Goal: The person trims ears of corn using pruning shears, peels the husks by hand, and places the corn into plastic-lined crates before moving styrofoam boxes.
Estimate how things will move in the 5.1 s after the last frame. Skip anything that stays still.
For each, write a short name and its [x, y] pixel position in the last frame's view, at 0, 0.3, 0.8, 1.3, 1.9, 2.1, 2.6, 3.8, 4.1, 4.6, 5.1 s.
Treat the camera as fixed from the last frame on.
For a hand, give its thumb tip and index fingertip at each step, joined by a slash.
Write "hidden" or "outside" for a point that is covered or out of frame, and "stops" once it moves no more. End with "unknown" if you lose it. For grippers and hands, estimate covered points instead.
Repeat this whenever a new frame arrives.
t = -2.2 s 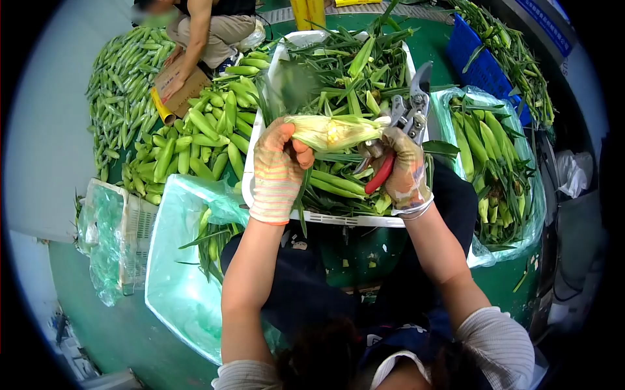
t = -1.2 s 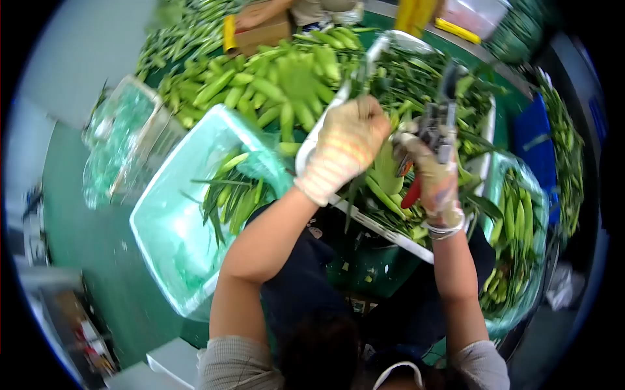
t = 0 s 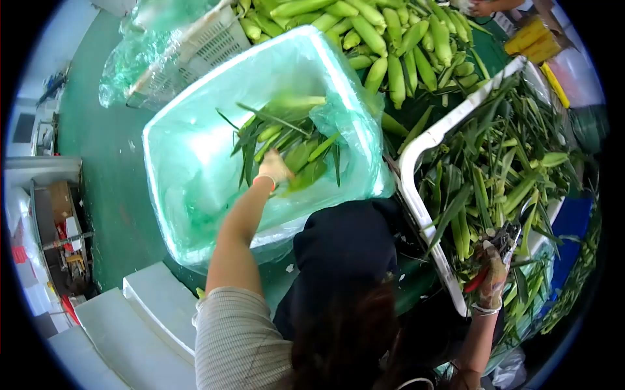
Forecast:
red-handled pruning shears: [498, 250] [505, 297] [516, 311] [529, 279] [496, 253] [503, 293] [538, 292] [524, 284] [520, 288] [494, 266] [483, 271]
green ear of corn: [296, 161] [274, 169] [574, 240] [531, 176] [525, 177] [515, 162] [532, 204] [493, 244] [517, 210] outside hidden
left hand: [295, 176]/[280, 159] [260, 174]/[268, 179] [516, 325]/[541, 251] [536, 96]/[533, 112] [526, 110]/[519, 118] [524, 75]/[512, 86] [507, 81]/[465, 77] [510, 263]/[523, 216] [537, 219]/[540, 190] outside [302, 172]/[295, 161]
right hand: [490, 246]/[494, 232] [495, 294]/[503, 282] [493, 315]/[511, 288] [522, 274]/[541, 271] [492, 249]/[501, 244] [500, 283]/[502, 279] [533, 282]/[547, 276] [511, 299]/[522, 266] [510, 293]/[506, 292] [484, 269]/[482, 264] [469, 274]/[473, 262]

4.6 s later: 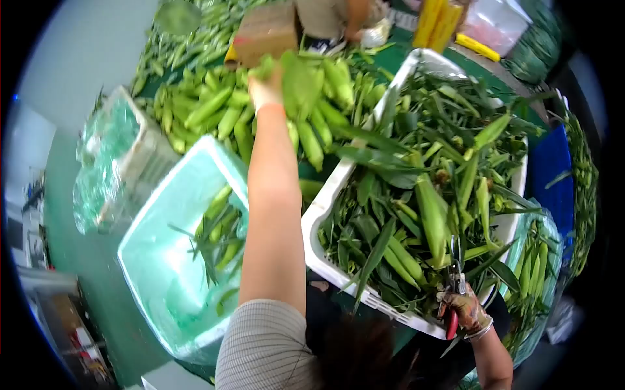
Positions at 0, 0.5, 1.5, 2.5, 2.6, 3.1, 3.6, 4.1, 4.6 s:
red-handled pruning shears: [455, 285] [442, 296] [414, 341] [483, 298] [488, 296] [473, 297] [449, 278] [437, 283] [449, 321]
green ear of corn: hidden [249, 258] [440, 216] [415, 309] [414, 303] [319, 164] hidden hidden hidden
green ear of corn: hidden hidden hidden hidden hidden hidden hidden [224, 246] [174, 249]
left hand: [250, 66]/[260, 61] [252, 261]/[244, 252] [423, 140]/[426, 144] [463, 292]/[450, 286] [465, 285]/[450, 280] [319, 146]/[332, 115] [196, 89]/[200, 80] [240, 235]/[229, 224] [151, 247]/[155, 231]
right hand: [441, 295]/[442, 287] [425, 305]/[429, 290] [388, 354]/[410, 330] [461, 328]/[475, 275] [468, 320]/[466, 299] [454, 313]/[458, 297] [438, 287]/[438, 277] [426, 291]/[432, 283] [427, 332]/[446, 300]

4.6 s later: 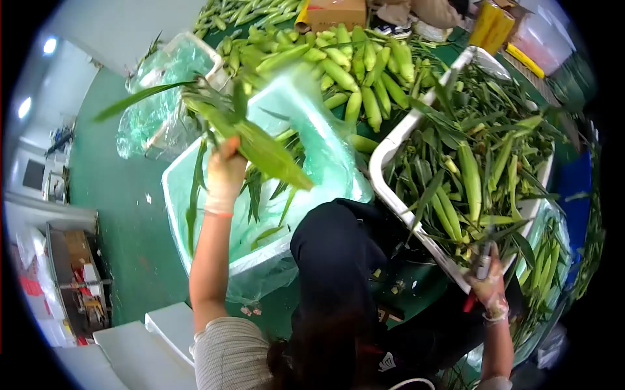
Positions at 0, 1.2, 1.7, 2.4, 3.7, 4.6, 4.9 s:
red-handled pruning shears: [482, 265] [487, 201] [505, 208] [493, 221] [504, 243] [484, 223] [481, 166]
green ear of corn: [262, 149] [481, 133] [490, 163] [451, 159] [494, 217] [382, 34] [367, 10]
left hand: [240, 142]/[246, 131] [445, 90]/[438, 98] [474, 92]/[465, 99] [464, 146]/[458, 136] [502, 175]/[503, 190] [357, 18]/[354, 29] [334, 14]/[339, 18]
right hand: [464, 272]/[481, 245] [474, 208]/[481, 205] [486, 216]/[501, 201] [484, 232]/[502, 204] [494, 267]/[481, 251] [480, 214]/[471, 216] [466, 162]/[486, 136]

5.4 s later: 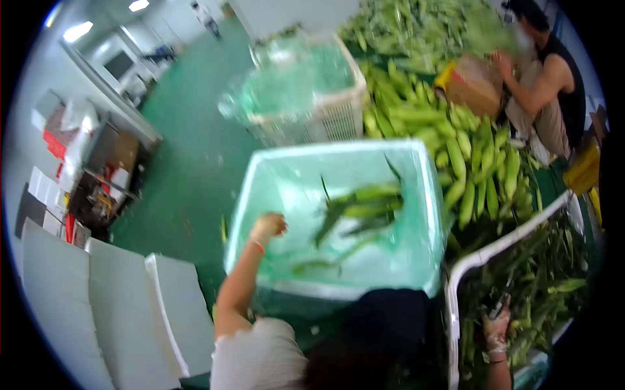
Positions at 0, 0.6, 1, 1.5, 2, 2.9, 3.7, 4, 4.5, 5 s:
red-handled pruning shears: [498, 308] [479, 310] [530, 337] hidden [569, 313] [529, 321] [523, 345] [484, 349] [508, 347] [524, 348]
green ear of corn: [369, 209] [377, 205] [362, 239] [378, 175] [543, 250] [538, 258] [517, 269] [525, 256] [527, 272] [535, 282]
left hand: [284, 216]/[285, 220] [362, 213]/[362, 208] [369, 244]/[357, 234] [391, 185]/[409, 172] [544, 274]/[538, 233] [536, 240]/[536, 220] [500, 208]/[503, 206] [490, 213]/[485, 202] [503, 195]/[513, 200] [512, 218]/[519, 220]
right hand: [479, 310]/[503, 287] [466, 305]/[483, 295] [516, 336]/[539, 320] unknown

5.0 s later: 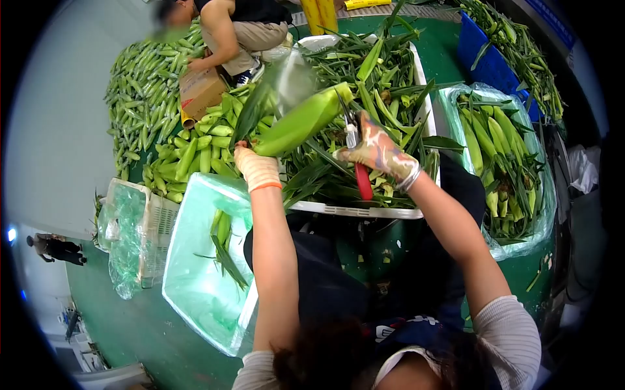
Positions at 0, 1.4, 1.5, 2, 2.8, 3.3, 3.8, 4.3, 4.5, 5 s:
red-handled pruning shears: [353, 141] [329, 162] [332, 173] [354, 149] [381, 170] [373, 129] [367, 116] [319, 151] [351, 144] [353, 146]
green ear of corn: [301, 122] [296, 141] [295, 147] [290, 166] [300, 146] [300, 157] [275, 146] hidden hidden hidden
green ear of corn: [223, 229] [223, 229] [223, 229] [223, 229] [223, 229] [223, 229] [223, 229] [223, 229] [223, 229] [236, 233]
left hand: [238, 137]/[245, 130] [299, 128]/[296, 121] [300, 130]/[296, 122] [309, 149]/[300, 142] [315, 151]/[297, 137] [315, 155]/[317, 142] [279, 140]/[289, 135] [195, 133]/[195, 128] [176, 176]/[183, 175] [241, 243]/[236, 243]
right hand: [337, 155]/[365, 113] [311, 175]/[324, 150] [312, 184]/[324, 154] [345, 169]/[343, 150] [375, 188]/[375, 167] [356, 143]/[361, 142] [359, 128]/[354, 130] [321, 166]/[317, 139] [350, 150]/[346, 134] [347, 157]/[346, 124]

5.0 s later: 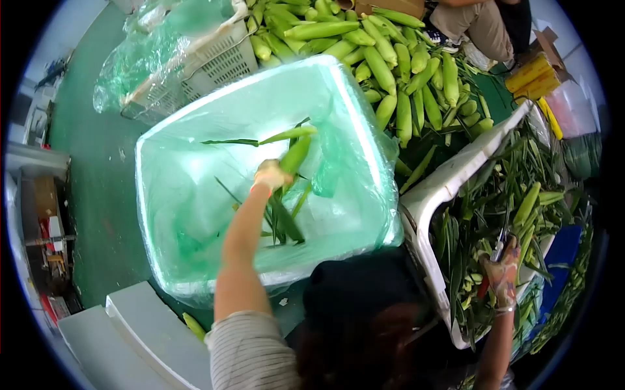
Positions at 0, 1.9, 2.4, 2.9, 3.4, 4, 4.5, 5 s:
red-handled pruning shears: [496, 255] [501, 302] [523, 292] [538, 304] [498, 298] [486, 312] [497, 337] [505, 346]
green ear of corn: [292, 161] [515, 257] [523, 262] [526, 283] [419, 37] hidden hidden hidden
loose corn husk scraps: hidden hidden hidden hidden hidden [293, 168] [255, 183] hidden
left hand: [288, 177]/[280, 169] [519, 263]/[520, 244] [507, 278]/[528, 247] [544, 282]/[531, 267] [398, 18]/[413, 20] [302, 179]/[283, 150] [276, 208]/[272, 181] [312, 279]/[271, 226]
right hand: [483, 256]/[511, 235] [487, 315]/[500, 288] [517, 304]/[516, 286] [532, 313]/[529, 299] [490, 300]/[489, 292] [476, 312]/[478, 301] [479, 336]/[493, 319] [516, 335]/[508, 325]

